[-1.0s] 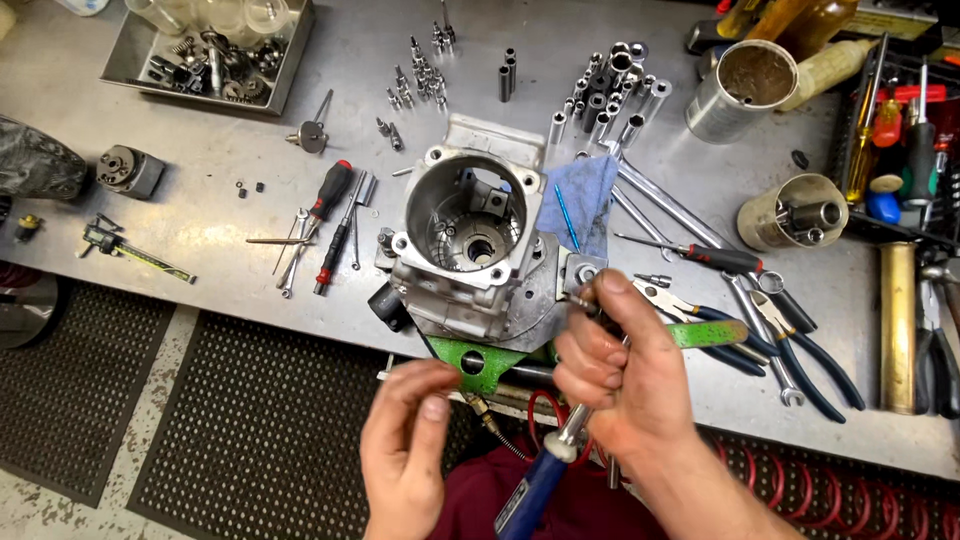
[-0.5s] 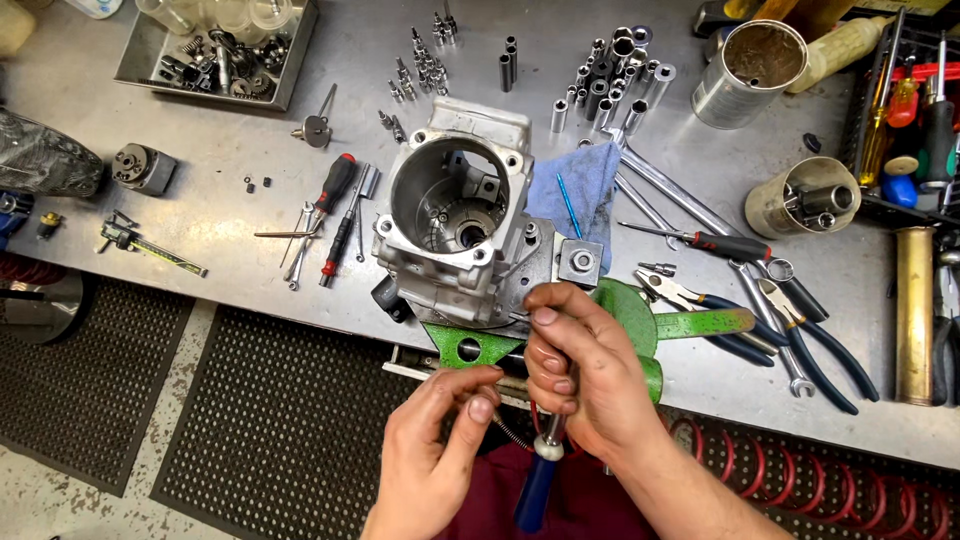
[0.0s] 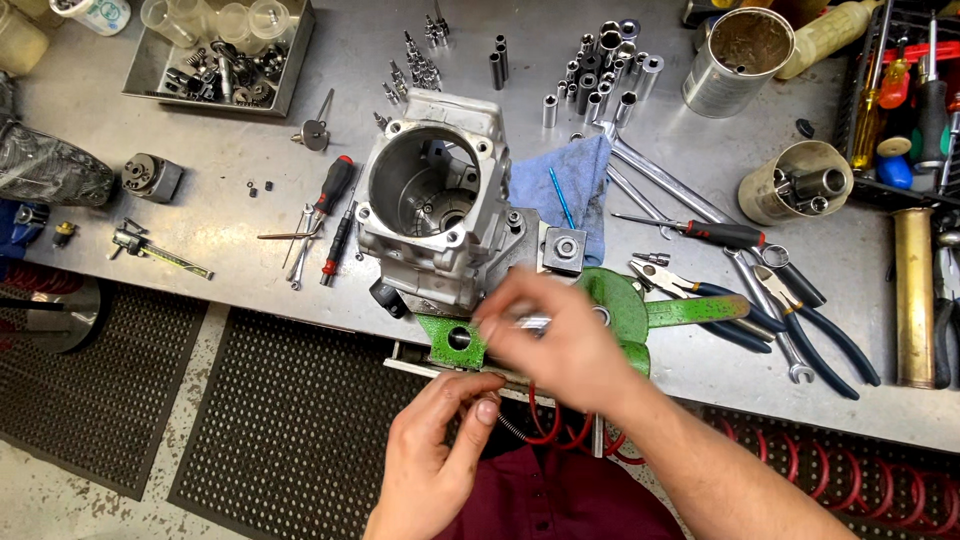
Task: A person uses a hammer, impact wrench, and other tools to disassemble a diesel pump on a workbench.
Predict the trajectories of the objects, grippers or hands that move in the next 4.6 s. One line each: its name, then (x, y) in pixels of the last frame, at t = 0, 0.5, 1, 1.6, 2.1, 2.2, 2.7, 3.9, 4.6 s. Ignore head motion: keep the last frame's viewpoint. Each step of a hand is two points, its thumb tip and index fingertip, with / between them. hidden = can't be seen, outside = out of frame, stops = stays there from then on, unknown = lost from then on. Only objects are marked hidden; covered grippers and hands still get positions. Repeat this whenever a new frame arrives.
ratchet wrench with blue handle: (563, 423) (589, 433) (668, 417) (626, 374) (632, 364) (644, 365) (660, 368) (577, 422) (460, 392)
left hand: (485, 407)/(498, 392) (503, 305)/(433, 268) (469, 359)/(415, 320) (638, 427)/(616, 385) (665, 427)/(628, 371) (667, 434)/(640, 376) (521, 345)/(502, 303) (348, 288)/(361, 266) (350, 322)/(439, 285)
right hand: (479, 335)/(478, 330) (610, 342)/(601, 321) (741, 317)/(717, 294) (697, 252)/(683, 225) (701, 264)/(663, 227) (700, 259)/(662, 222) (695, 253)/(663, 222) (535, 328)/(527, 285) (451, 315)/(479, 287)

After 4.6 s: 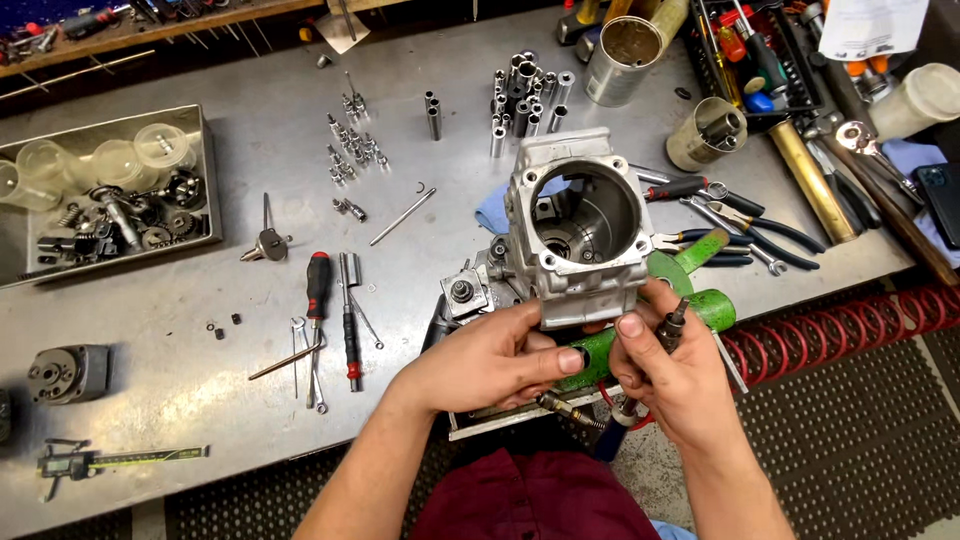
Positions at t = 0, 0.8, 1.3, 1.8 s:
ratchet wrench with blue handle: (636, 393) (818, 324) (747, 255) hidden
left hand: (576, 364)/(603, 301) (521, 326)/(534, 314) (519, 176)/(518, 145) (553, 151)/(567, 132)
right hand: (624, 322)/(619, 291) (860, 224)/(831, 193) (704, 162)/(694, 160) (654, 203)/(644, 189)

